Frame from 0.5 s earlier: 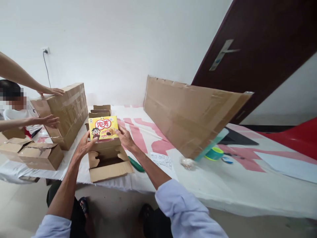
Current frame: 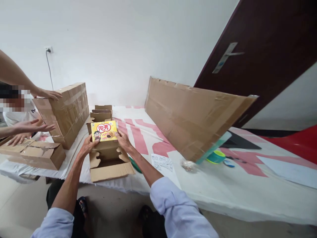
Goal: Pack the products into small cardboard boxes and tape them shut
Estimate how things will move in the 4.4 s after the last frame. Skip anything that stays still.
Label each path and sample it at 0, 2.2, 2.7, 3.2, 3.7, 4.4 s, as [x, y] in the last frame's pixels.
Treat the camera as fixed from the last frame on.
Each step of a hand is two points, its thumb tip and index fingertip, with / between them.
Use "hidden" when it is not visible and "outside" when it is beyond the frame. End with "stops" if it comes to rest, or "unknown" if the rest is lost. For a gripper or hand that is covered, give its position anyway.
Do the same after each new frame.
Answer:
yellow snack box: [104, 131] [112, 133] hidden hidden hidden hidden
small cardboard box: [110, 162] [110, 161] [121, 148] [99, 127] [98, 134] [101, 130]
left hand: [101, 140]/[99, 135] [102, 182]/[104, 167] [99, 163]/[98, 158] [88, 137]/[86, 133] [93, 143]/[90, 141] [98, 135]/[93, 135]
right hand: [113, 131]/[111, 127] [118, 138]/[120, 134] unknown

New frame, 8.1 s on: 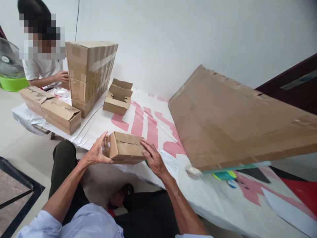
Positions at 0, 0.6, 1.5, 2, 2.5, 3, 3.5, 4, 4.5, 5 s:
small cardboard box: [127, 148] [126, 146] [125, 146] [126, 146] [125, 146] [127, 141] [120, 138] [120, 139] [116, 139] [126, 145]
left hand: [112, 163]/[108, 131] [129, 161]/[126, 136] [130, 160]/[128, 137] [130, 160]/[128, 137] [130, 158]/[127, 137] [108, 147]/[106, 127] [102, 147]/[101, 128] [103, 148]/[102, 129] [102, 147]/[99, 129] [107, 151]/[102, 137]
right hand: [143, 149]/[139, 142] [126, 140]/[126, 140] [128, 139]/[122, 137] [129, 137]/[124, 137] [126, 137]/[123, 140] [198, 146]/[198, 150] [175, 157]/[173, 158] [173, 158]/[170, 156] [174, 159]/[169, 161] [151, 148]/[146, 146]

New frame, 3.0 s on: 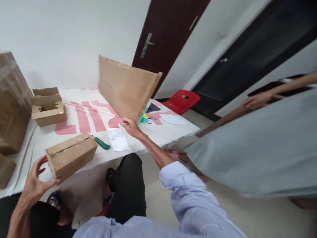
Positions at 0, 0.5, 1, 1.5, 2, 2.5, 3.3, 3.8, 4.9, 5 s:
small cardboard box: [72, 156] [69, 155] [69, 156] [66, 158] [68, 163] [66, 166] [63, 171] [65, 167] [64, 163] [63, 164]
green utility knife: [102, 143] [102, 143] [102, 143] [102, 143] [98, 145] [99, 146] [62, 157] [78, 143] hidden hidden
left hand: [58, 175]/[47, 156] [54, 180]/[43, 161] [55, 180]/[45, 160] [55, 180]/[43, 162] [57, 182]/[46, 171] [57, 181]/[50, 167] [59, 182]/[51, 168] [56, 180]/[49, 167] [57, 183]/[44, 156] [57, 186]/[43, 155]
right hand: [120, 122]/[122, 125] [119, 136]/[119, 137] [119, 137]/[117, 137] [120, 138]/[119, 141] [95, 146]/[92, 146] [100, 150]/[102, 148] [62, 157]/[62, 158] [75, 145]/[81, 144] [82, 153]/[82, 154] [84, 163]/[86, 163]

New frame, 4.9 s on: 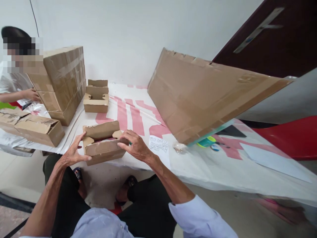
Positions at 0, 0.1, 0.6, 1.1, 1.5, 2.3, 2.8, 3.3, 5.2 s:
pale blue and pink wipes pack: hidden [106, 146] [106, 146] [104, 146] [103, 146] [110, 128] [103, 111] [105, 118] [101, 121]
left hand: [91, 157]/[87, 131] [91, 159]/[87, 130] [94, 164]/[86, 130] [93, 162]/[87, 131] [93, 163]/[87, 130] [96, 141]/[88, 114] [102, 117]/[98, 105] [96, 118]/[101, 116] [98, 120]/[98, 118]
right hand: [118, 143]/[118, 143] [119, 153]/[120, 153] [115, 154]/[116, 156] [109, 150]/[106, 142] [111, 146]/[104, 141] [116, 124]/[116, 114] [112, 103]/[109, 105] [115, 114]/[110, 116] [110, 114]/[106, 114]

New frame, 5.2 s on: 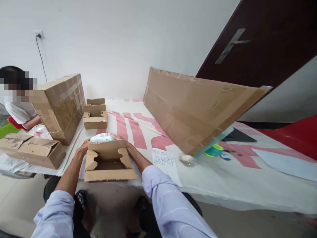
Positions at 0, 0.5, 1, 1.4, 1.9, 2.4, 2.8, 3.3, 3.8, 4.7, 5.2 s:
small cardboard box: [109, 162] [109, 162] [109, 162] [109, 162] [114, 163] [113, 161] [97, 132] [96, 129] [96, 119] stops
pale blue and pink wipes pack: [102, 138] [100, 128] [96, 131] [97, 130] [97, 126] [98, 121] [96, 117] hidden hidden hidden hidden
left hand: [99, 138]/[99, 135] [96, 130]/[94, 126] [94, 136]/[90, 128] [99, 141]/[98, 138] [100, 131]/[99, 133] [101, 120]/[99, 122] [97, 155]/[94, 157] [103, 135]/[101, 142] [102, 125]/[100, 130] unknown

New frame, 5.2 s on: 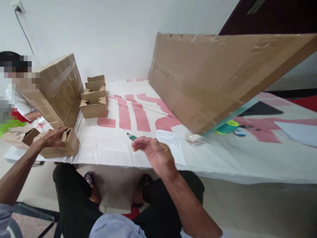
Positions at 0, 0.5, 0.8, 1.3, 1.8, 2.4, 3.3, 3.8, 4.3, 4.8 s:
small taped cardboard box: hidden [97, 146] [96, 146] [107, 149] [117, 148] [108, 147] [102, 146] [99, 145] [97, 146] [96, 146]

